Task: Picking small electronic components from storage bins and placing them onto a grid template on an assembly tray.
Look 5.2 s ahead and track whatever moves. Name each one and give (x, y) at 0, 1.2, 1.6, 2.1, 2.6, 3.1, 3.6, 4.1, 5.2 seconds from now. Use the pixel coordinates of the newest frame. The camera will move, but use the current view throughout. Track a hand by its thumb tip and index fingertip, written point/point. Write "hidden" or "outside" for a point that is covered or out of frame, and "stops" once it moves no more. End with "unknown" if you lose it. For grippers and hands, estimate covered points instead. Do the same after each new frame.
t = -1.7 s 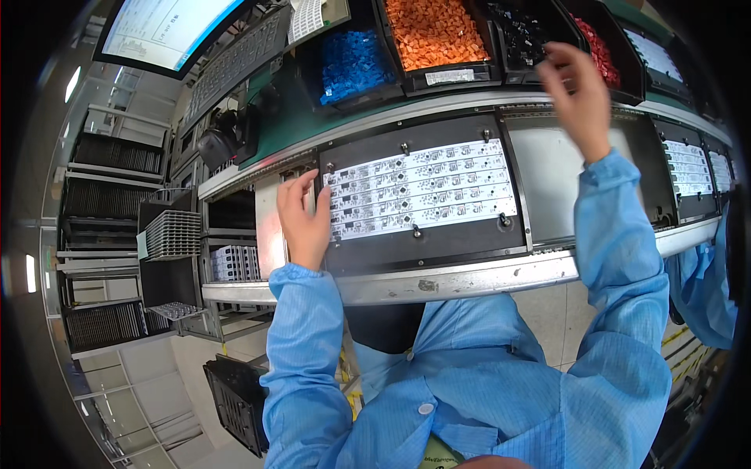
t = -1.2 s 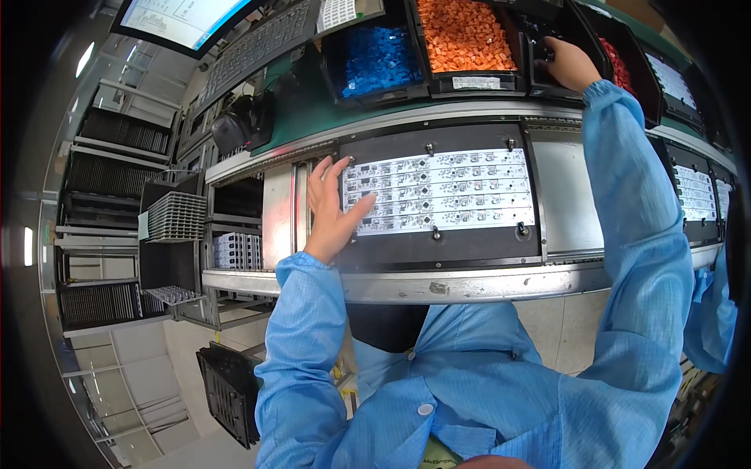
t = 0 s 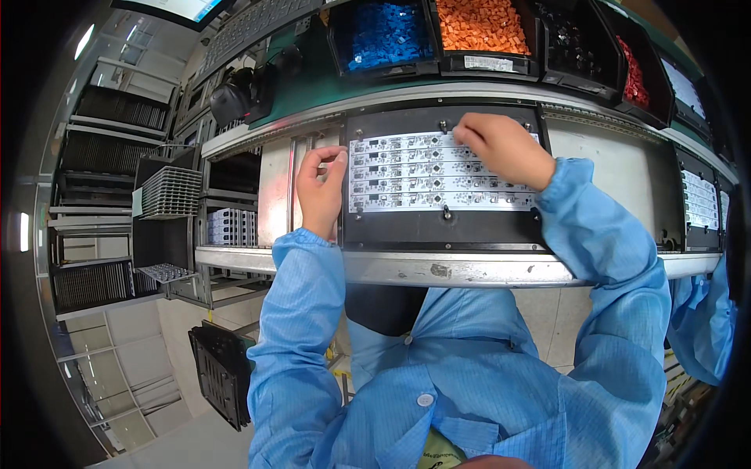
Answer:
black assembly tray with white circuit boards: (444, 176) (446, 174) (448, 175) (451, 176) (455, 175) (458, 176) (465, 175) (487, 173) (450, 166)
bunch of small black components: (455, 134) (461, 150) (459, 152) (463, 153) (473, 153) (496, 140) stops
left hand: (343, 158)/(343, 154) (346, 161)/(345, 156) (348, 161)/(346, 156) (351, 163)/(350, 157) (352, 164)/(351, 156) (360, 181)/(361, 165) (365, 178)/(368, 164) (387, 168)/(392, 154) (492, 126)/(513, 132)
right hand: (459, 136)/(463, 138) (462, 166)/(453, 141) (479, 140)/(458, 131) (480, 138)/(457, 130) (476, 134)/(457, 135) unknown

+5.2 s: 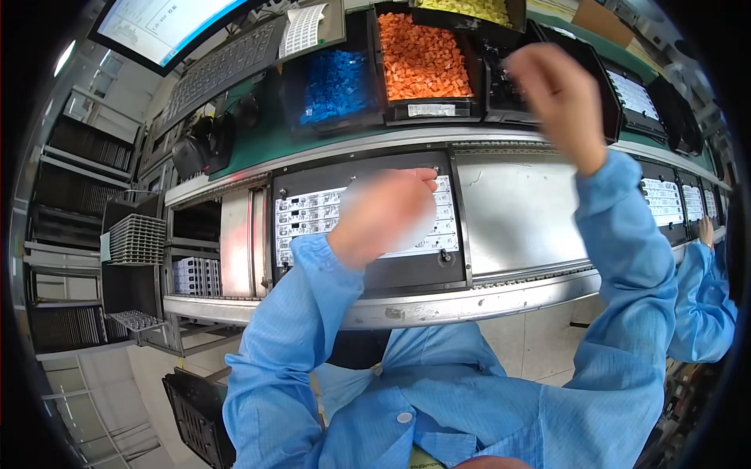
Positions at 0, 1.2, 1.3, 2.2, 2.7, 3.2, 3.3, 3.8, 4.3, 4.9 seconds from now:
black assembly tray with white circuit boards: (366, 220) (379, 215) (379, 215) (379, 215) (379, 215) (379, 215) (379, 215) (379, 215) (377, 206) (373, 210)
small yellow component: hidden hidden hidden hidden hidden hidden hidden hidden (389, 177) (408, 181)
left hand: (415, 174)/(438, 176) (467, 11)/outside (455, 11)/outside outside outside (462, 75)/(467, 86) (458, 103)/(466, 104) (396, 167)/(401, 163) (401, 184)/(402, 180) (396, 189)/(406, 183)
right hand: (517, 70)/(514, 62) (551, 96)/(553, 91) (546, 96)/(549, 93) (580, 72)/(557, 67) (551, 100)/(553, 98) (585, 82)/(575, 83) (593, 90)/(582, 89) (476, 148)/(460, 147) (468, 160)/(455, 153) (460, 164)/(452, 159)

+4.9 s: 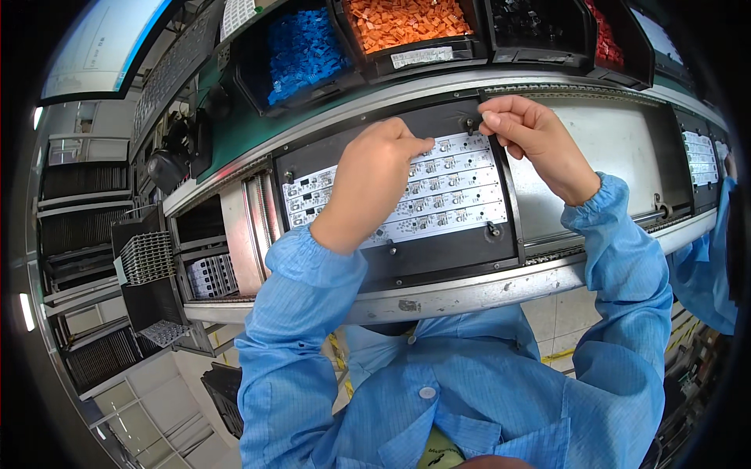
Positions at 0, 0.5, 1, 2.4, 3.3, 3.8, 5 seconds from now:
black assembly tray with white circuit boards: (393, 191) (396, 195) (396, 195) (399, 193) (408, 190) stops
small yellow component: (427, 144) (442, 147) stops
small yellow component: hidden hidden hidden (430, 157) (439, 158) (440, 158) (456, 152)
small red component: hidden (447, 136) (454, 139) (470, 130) stops
small red component: hidden hidden hidden hidden hidden (470, 125) (475, 149)
left hand: (415, 155)/(426, 146) (397, 140)/(402, 121) (398, 141)/(410, 131) (425, 165)/(429, 156) (436, 162)/(433, 155) (431, 166)/(433, 156) (420, 140)/(445, 149)
right hand: (488, 117)/(476, 111) (454, 138)/(452, 131) (471, 149)/(462, 142) (494, 117)/(471, 110) (493, 115)/(473, 104) (477, 131)/(464, 120) (502, 117)/(475, 101)

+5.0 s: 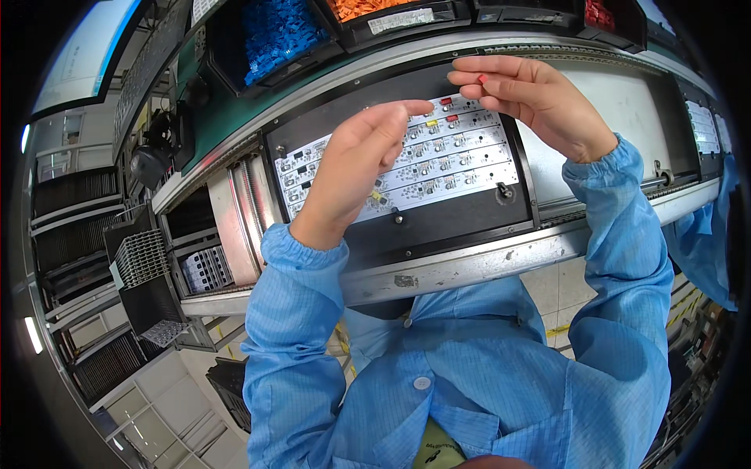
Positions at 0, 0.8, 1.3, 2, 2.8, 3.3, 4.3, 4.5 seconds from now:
black assembly tray with white circuit boards: (393, 156) (399, 155) (402, 156) (403, 150) (418, 159) (424, 158) (437, 152) (437, 152)
small yellow component: hidden (443, 136) (450, 140) (480, 139) stops
small yellow component: (375, 195) hidden hidden (394, 178) (466, 147) (475, 151) (488, 153) (488, 153)
small yellow component: hidden hidden hidden hidden hidden hidden (418, 123) (435, 130)
small red component: (481, 80) hidden hidden (471, 129) (503, 129) stops
left hand: (398, 103)/(427, 113) (438, 142)/(437, 135) (437, 149)/(442, 138) (385, 186)/(389, 166) (454, 153)/(451, 142) (459, 154)/(458, 146) (412, 115)/(433, 106) (422, 117)/(438, 106)
right hand: (485, 76)/(456, 62) (467, 80)/(452, 86) (468, 86)/(451, 78) (480, 127)/(477, 116) (509, 101)/(480, 77) (514, 90)/(480, 73) (502, 94)/(473, 89) (513, 110)/(498, 101)

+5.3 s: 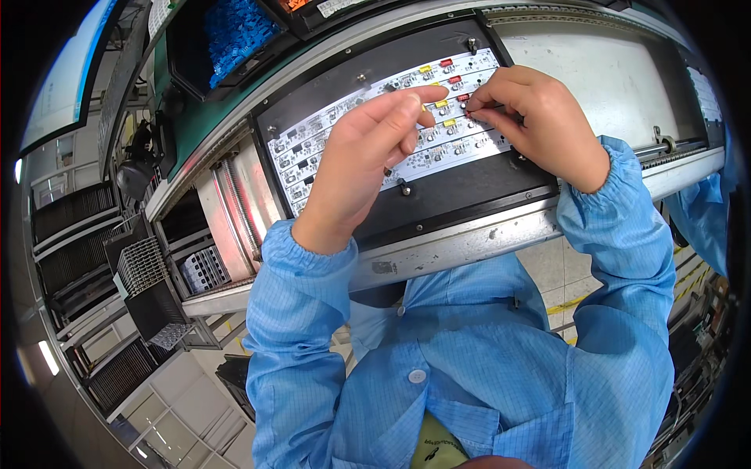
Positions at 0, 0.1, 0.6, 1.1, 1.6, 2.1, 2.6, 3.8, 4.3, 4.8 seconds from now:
black assembly tray with white circuit boards: (393, 129) (393, 129) (393, 129) (393, 129) (393, 129) (393, 129) (393, 129) (393, 129) (393, 129) (455, 112)
small yellow component: (421, 108) (422, 108) (435, 119) (435, 118) (436, 119) (437, 122) (441, 124) (447, 128) (461, 130) (493, 130)
small yellow component: hidden hidden (390, 137) (390, 137) (391, 139) (392, 140) (395, 142) (401, 144) (408, 140) hidden
small red component: (467, 113) (469, 113) (474, 113) (474, 110) (477, 111) (479, 108) (485, 108) hidden (499, 108) (513, 106)
left hand: (415, 104)/(436, 93) (413, 102)/(437, 92) (438, 125)/(440, 108) (434, 129)/(435, 113) (443, 131)/(442, 113) (442, 130)/(441, 114) (445, 134)/(444, 117) (446, 140)/(448, 124) (460, 144)/(461, 126) (477, 140)/(479, 129)
right hand: (483, 113)/(478, 102) (486, 114)/(481, 103) (490, 118)/(486, 105) (491, 111)/(487, 101) (494, 111)/(489, 101) (496, 109)/(491, 99) (502, 108)/(496, 98) unknown

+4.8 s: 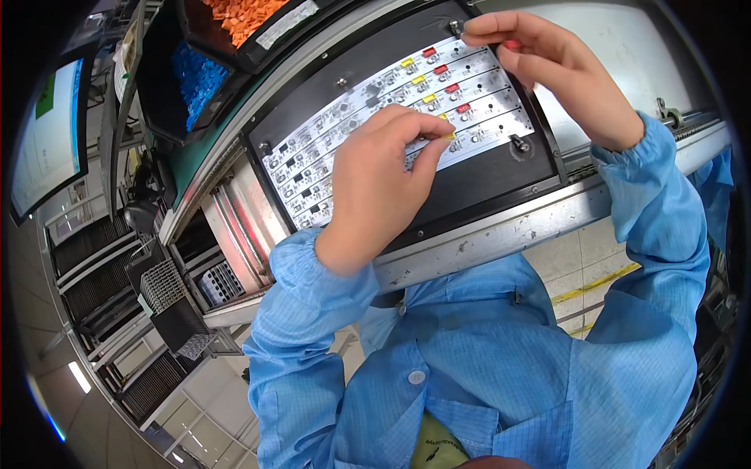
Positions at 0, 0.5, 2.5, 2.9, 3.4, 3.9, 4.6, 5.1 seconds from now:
black assembly tray with white circuit boards: (393, 131) (402, 121) (407, 118) (406, 120) (404, 122) (387, 128) (341, 159) (337, 158)
small yellow component: (449, 136) (455, 138) (466, 130) (468, 130) (474, 127) (384, 173) stops
small yellow component: hidden hidden hidden hidden hidden (340, 142) outside hidden
left hand: (441, 145)/(442, 133) (446, 146)/(449, 138) (453, 137)/(460, 130) (455, 139)/(462, 132) (449, 156)/(470, 134) (342, 131)/(357, 89) outside (194, 83)/(196, 70)
right hand: (503, 48)/(473, 31) (508, 32)/(477, 32) (501, 28)/(483, 32) (503, 27)/(485, 32) (513, 16)/(495, 31) (491, 25)/(472, 31) (423, 71)/(398, 72) (417, 114)/(402, 101)

